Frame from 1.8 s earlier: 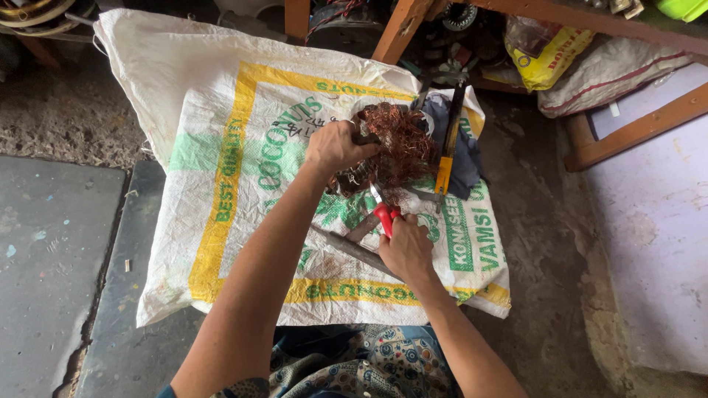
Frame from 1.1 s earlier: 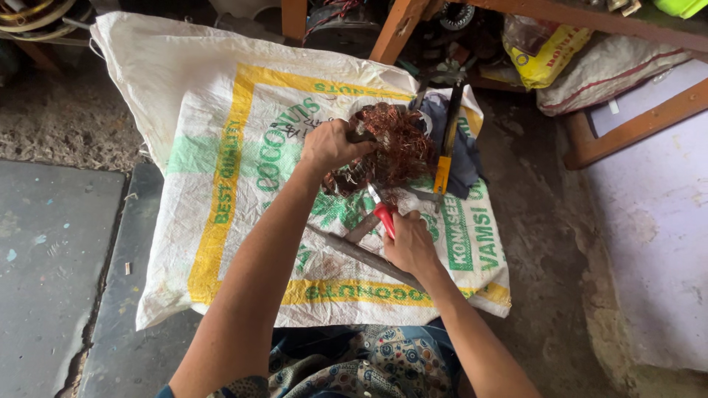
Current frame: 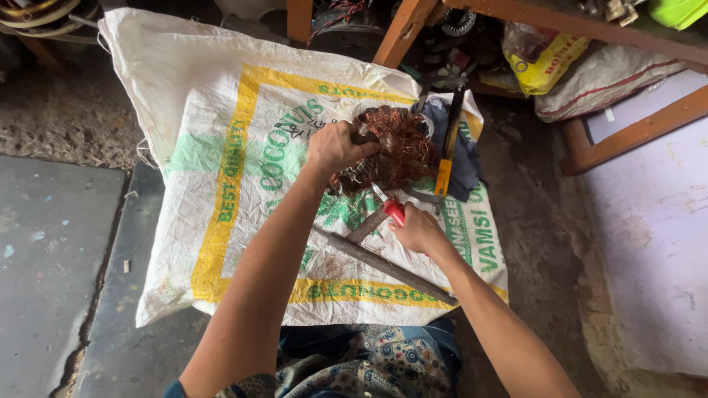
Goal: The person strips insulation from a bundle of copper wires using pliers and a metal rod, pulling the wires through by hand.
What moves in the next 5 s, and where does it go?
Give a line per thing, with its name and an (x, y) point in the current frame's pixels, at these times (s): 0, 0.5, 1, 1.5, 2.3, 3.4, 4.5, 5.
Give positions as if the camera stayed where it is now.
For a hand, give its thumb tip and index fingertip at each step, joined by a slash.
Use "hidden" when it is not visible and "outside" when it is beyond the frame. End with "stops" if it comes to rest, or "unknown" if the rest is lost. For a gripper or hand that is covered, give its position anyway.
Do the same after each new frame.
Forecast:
right hand: (389, 227)/(405, 220) (390, 229)/(408, 229) (406, 228)/(414, 217) (409, 234)/(405, 229) (391, 225)/(413, 208) (391, 232)/(409, 227) (409, 241)/(404, 234) (401, 237)/(402, 237)

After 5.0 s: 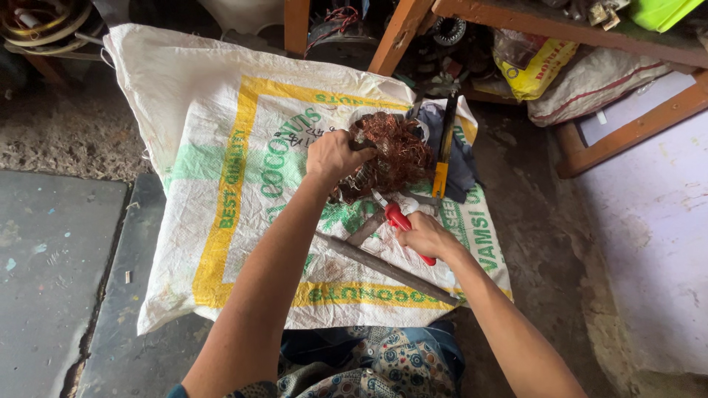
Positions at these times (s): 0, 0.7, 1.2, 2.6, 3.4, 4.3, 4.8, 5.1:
red-handled cutting pliers: (399, 220) (399, 220) (398, 221) (400, 225) (404, 218) (407, 221) (434, 199) (402, 216)
right hand: (400, 238)/(402, 239) (391, 232)/(403, 222) (378, 238)/(399, 239) (405, 244)/(407, 230) (392, 224)/(395, 221) (396, 224)/(405, 218) (436, 200)/(427, 186) (397, 227)/(388, 209)

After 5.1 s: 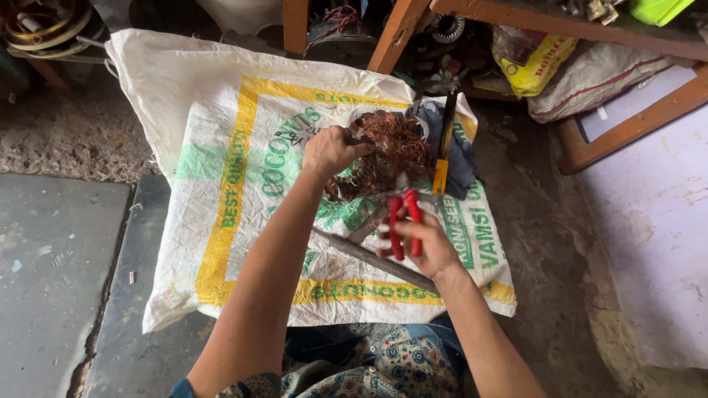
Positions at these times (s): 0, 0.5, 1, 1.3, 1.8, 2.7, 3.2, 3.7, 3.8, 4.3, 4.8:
right hand: (399, 224)/(390, 206) (407, 246)/(405, 244) (405, 244)/(404, 243) (402, 239)/(405, 240) (404, 240)/(404, 241) (401, 237)/(402, 238) (399, 237)/(401, 236) (386, 234)/(398, 229) (389, 232)/(401, 229) (385, 241)/(408, 239) (419, 236)/(420, 219)

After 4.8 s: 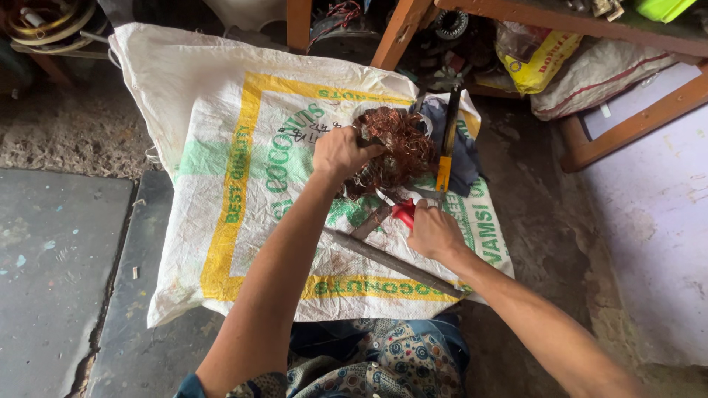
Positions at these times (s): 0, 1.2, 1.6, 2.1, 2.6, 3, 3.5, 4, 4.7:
right hand: (421, 234)/(422, 218) (407, 248)/(403, 241) (403, 246)/(399, 242) (390, 228)/(406, 231) (383, 231)/(403, 235) (390, 238)/(415, 236) (404, 235)/(415, 225) (411, 241)/(407, 240) (403, 237)/(405, 237)

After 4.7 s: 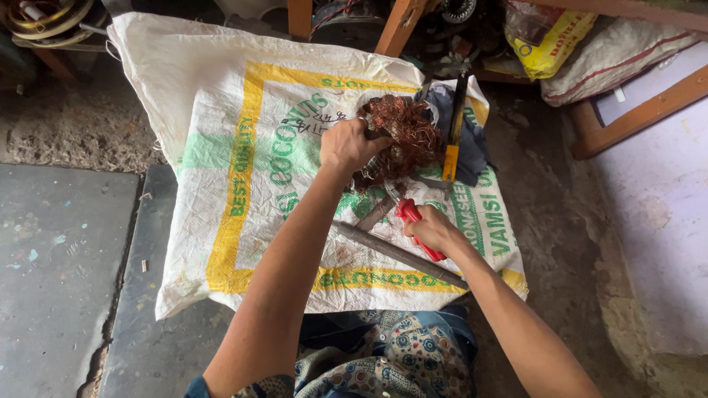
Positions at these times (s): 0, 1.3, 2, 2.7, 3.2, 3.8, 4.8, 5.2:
red-handled cutting pliers: (412, 216) (405, 215) (407, 214) (410, 213) (411, 207) (439, 217) (402, 213) (401, 215)
right hand: (408, 230)/(410, 230) (412, 233)/(417, 238) (410, 226)/(414, 230) (385, 222)/(410, 233) (421, 221)/(429, 208) (434, 238)/(441, 238) (414, 235)/(415, 229) (413, 238)/(415, 229)

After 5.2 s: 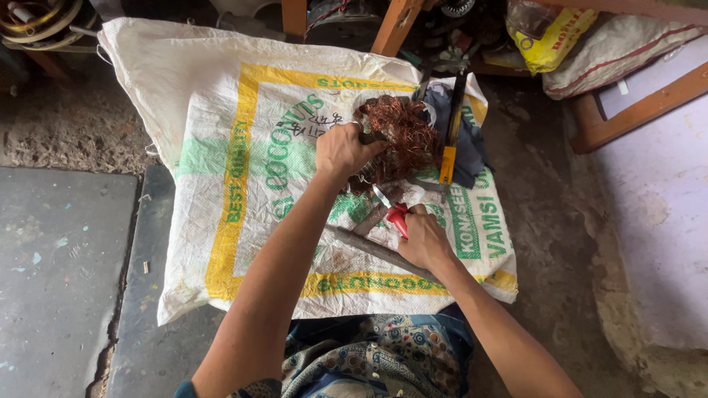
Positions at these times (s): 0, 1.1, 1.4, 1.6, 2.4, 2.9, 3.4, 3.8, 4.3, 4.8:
red-handled cutting pliers: (398, 219) (427, 212) (408, 219) (408, 218) (403, 217) (410, 220) (402, 220) (400, 222) (402, 209) (406, 214)
right hand: (410, 243)/(412, 232) (436, 232)/(431, 227) (417, 235)/(415, 237) (411, 233)/(406, 232) (402, 233)/(407, 232) (393, 231)/(404, 231) (386, 241)/(410, 240) (405, 242)/(416, 219) (413, 232)/(418, 203) (417, 235)/(422, 211)

